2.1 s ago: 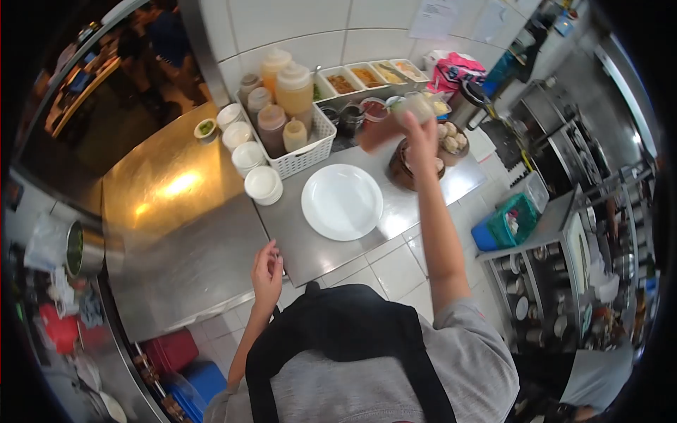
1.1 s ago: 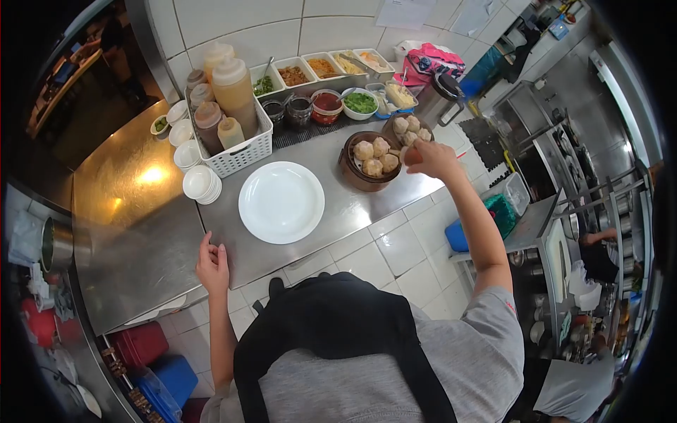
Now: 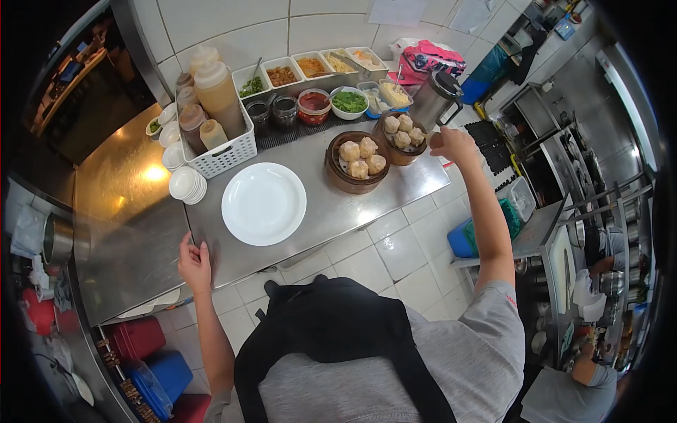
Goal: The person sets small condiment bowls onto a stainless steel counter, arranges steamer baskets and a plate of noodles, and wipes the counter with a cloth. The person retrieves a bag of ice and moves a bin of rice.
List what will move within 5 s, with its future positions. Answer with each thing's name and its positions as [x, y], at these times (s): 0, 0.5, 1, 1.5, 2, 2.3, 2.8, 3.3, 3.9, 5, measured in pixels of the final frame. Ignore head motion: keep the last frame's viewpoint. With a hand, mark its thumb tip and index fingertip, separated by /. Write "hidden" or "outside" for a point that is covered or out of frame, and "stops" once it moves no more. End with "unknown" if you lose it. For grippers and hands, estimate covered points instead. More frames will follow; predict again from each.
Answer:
small squeeze bottle of brown sauce: [437, 143] [411, 130] [419, 121] [229, 98] [234, 121] stops
gray cleaning cloth: [64, 294] [64, 294] [64, 294] [64, 294] [64, 294] [64, 294] [59, 305] [250, 368] [355, 310] [382, 200]
left hand: [202, 241]/[190, 229] [201, 242]/[189, 230] [203, 242]/[189, 231] [175, 280]/[158, 270] [101, 372]/[97, 371] [70, 300]/[62, 299] [46, 316]/[45, 313] [215, 369]/[211, 359] [298, 189]/[298, 182] [336, 145]/[343, 137]
right hand: [433, 152]/[445, 136] [410, 139]/[418, 119] [395, 106]/[407, 94] [214, 120]/[232, 91] [137, 255]/[126, 234] [161, 332]/[145, 320] [183, 346]/[174, 333] [215, 375]/[212, 358] [397, 291]/[390, 267] [390, 184]/[390, 172]

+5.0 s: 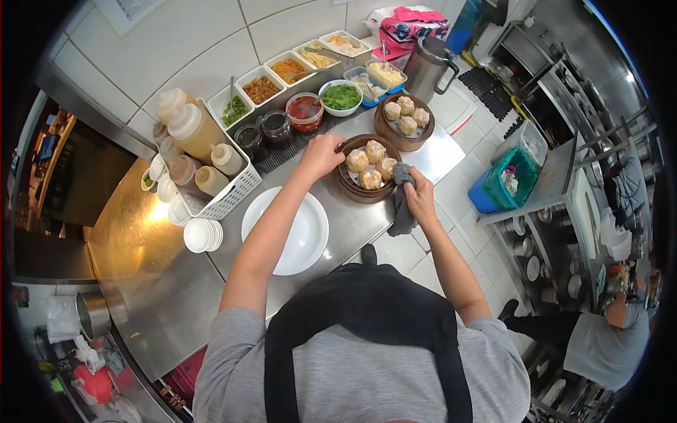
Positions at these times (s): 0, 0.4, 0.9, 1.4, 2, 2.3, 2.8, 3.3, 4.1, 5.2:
dark bamboo steamer of dumplings: [368, 168] [367, 180] [367, 181] [367, 172] [364, 161] [360, 161] [337, 166] [277, 231] stops
light bamboo steamer of dumplings: [404, 121] [404, 121] [404, 121] [404, 121] [404, 121] [404, 121] [404, 121] [404, 121] [401, 131] [364, 164]
gray cleaning cloth: [402, 199] [408, 180] [390, 149] [408, 181] [398, 190] [401, 191] [393, 180] [394, 171] [433, 161] [344, 133]
left hand: [340, 152]/[346, 141] [345, 154]/[355, 138] [309, 140]/[317, 117] [344, 150]/[344, 137] [342, 132]/[339, 121] [339, 143]/[335, 136] [307, 163]/[302, 140] [242, 233]/[223, 216] [382, 126]/[371, 115] [339, 159]/[322, 136]
right hand: [407, 180]/[405, 168] [389, 145]/[380, 141] [373, 133]/[357, 124] [405, 189]/[404, 172] [400, 183]/[403, 173] [397, 183]/[399, 173] [387, 173]/[385, 161] [390, 170]/[387, 149] [439, 148]/[435, 136] [354, 122]/[336, 126]

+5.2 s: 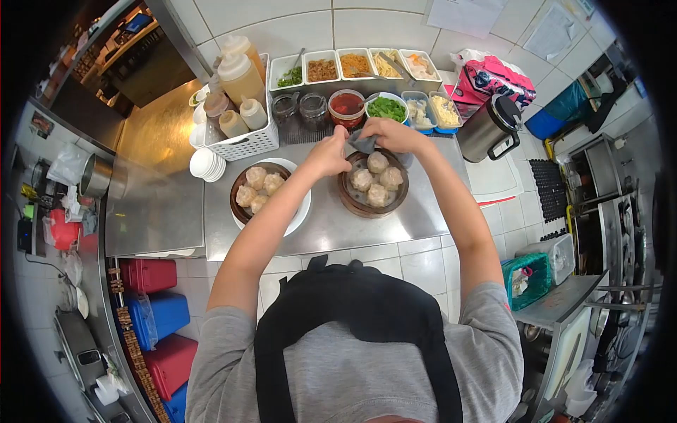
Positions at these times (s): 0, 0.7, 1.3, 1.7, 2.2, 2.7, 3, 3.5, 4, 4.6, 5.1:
round white plate: [272, 197] [272, 197] [272, 197] [272, 197] [272, 197] [272, 197] [272, 200] [273, 204] [262, 226] [145, 223] [141, 174]
dark bamboo steamer of dumplings: [260, 191] [260, 191] [260, 191] [260, 191] [260, 191] [260, 191] [260, 191] [264, 208] [252, 229] [142, 221] [139, 171]
light bamboo steamer of dumplings: [373, 182] [370, 182] [370, 181] [373, 182] [376, 182] [286, 175] [273, 180] [274, 182] [241, 212] [128, 214] [126, 164]
gray cleaning cloth: [363, 142] [417, 178] [410, 196] [420, 196] [408, 201] stops
left hand: [347, 163]/[344, 136] [344, 162]/[342, 137] [340, 173]/[340, 155] [257, 188]/[255, 161] [182, 243]/[176, 226] [200, 234]/[195, 212] [218, 220]/[216, 198] [221, 205]/[227, 186] [194, 225]/[209, 209] [104, 234]/[116, 222] [108, 180]/[118, 174]
right hand: [379, 137]/[361, 133] [429, 192]/[417, 178] [403, 224]/[394, 212] [419, 184]/[432, 181] [358, 155]/[348, 155] [279, 153]/[273, 149] [263, 155]/[263, 151] [269, 145]/[270, 148] [261, 189]/[255, 186] [136, 191]/[141, 189] [132, 138]/[136, 140]

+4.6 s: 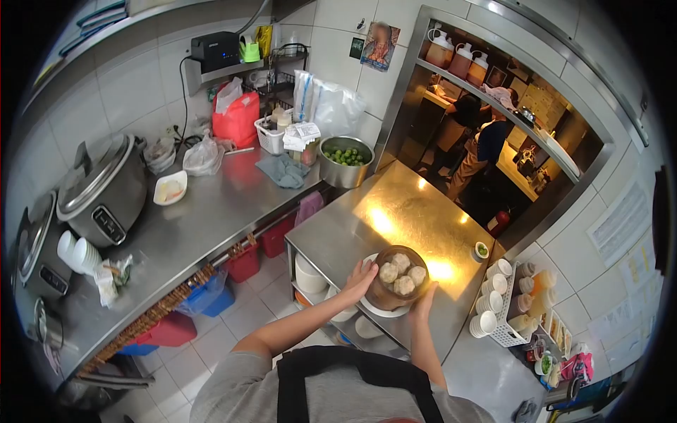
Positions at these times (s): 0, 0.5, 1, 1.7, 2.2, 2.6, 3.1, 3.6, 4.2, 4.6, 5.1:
round white plate: [385, 290] [406, 242] [411, 228] stops
dark bamboo steamer of dumplings: [389, 288] [408, 239] [414, 225] stops
light bamboo steamer of dumplings: [400, 275] [417, 225] [424, 213] stops
white paper order ticket: hidden hidden hidden outside [328, 52] [253, 186] [253, 190] [298, 103] [304, 135] stops
left hand: [377, 263]/[371, 256] [400, 215]/[391, 212] [382, 205]/[386, 209] [275, 183]/[280, 180] [270, 177]/[278, 178] [250, 199]/[254, 186] [250, 199]/[251, 190] [293, 101]/[297, 97] [300, 132]/[301, 124] [291, 174]/[289, 157] [390, 317]/[402, 300]
right hand: [436, 278]/[421, 270] [447, 222]/[433, 217] [460, 226]/[456, 227] [401, 11]/[404, 3] [339, 59]/[339, 55] [268, 199]/[262, 194] [268, 195]/[264, 193] [298, 203]/[296, 191] [363, 279]/[373, 270] [449, 380]/[460, 378] [510, 417]/[514, 420]

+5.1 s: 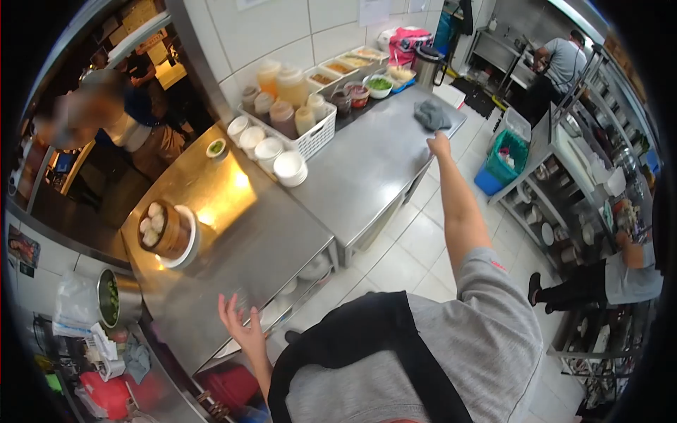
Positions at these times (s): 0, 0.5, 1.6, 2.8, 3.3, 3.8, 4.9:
gray cleaning cloth: [432, 115] [438, 108] [398, 123] [392, 178] [356, 381] [296, 404] outside
left hand: [251, 307]/[231, 293] [319, 221]/[316, 205] [385, 157]/[379, 144] [392, 237]/[378, 226] [365, 385]/[340, 396] [295, 422]/outside outside
right hand: [428, 137]/[435, 132] [444, 83]/[445, 83] [384, 120]/[379, 106] [384, 199]/[368, 183] [351, 369]/[345, 385] [298, 393]/[279, 398] [151, 384]/[145, 382]

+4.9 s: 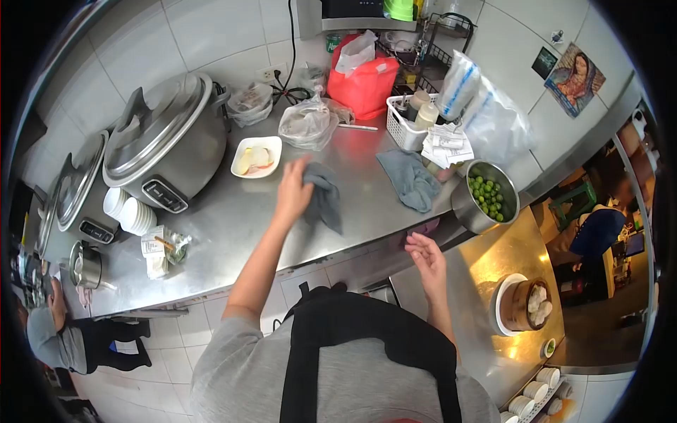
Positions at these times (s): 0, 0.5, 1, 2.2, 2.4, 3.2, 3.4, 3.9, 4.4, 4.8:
gray cleaning cloth: [322, 196] [304, 163] [407, 166] [395, 178] [395, 178] [395, 178] [395, 178] [395, 178] [395, 178] hidden
left hand: [308, 182]/[307, 153] [313, 166]/[313, 152] [402, 175]/[412, 155] [479, 395]/[509, 376] [461, 336]/[497, 316] [453, 317]/[473, 299] [458, 307]/[479, 287] [472, 293]/[482, 305] [481, 384]/[474, 394] outside
right hand: [413, 248]/[414, 233] [400, 250]/[401, 239] [446, 291]/[450, 283] [504, 316]/[503, 307] [506, 318]/[505, 308] [456, 291]/[441, 271] [461, 296]/[442, 279] [435, 316]/[456, 291] [473, 393]/[499, 393] outside/[447, 415]

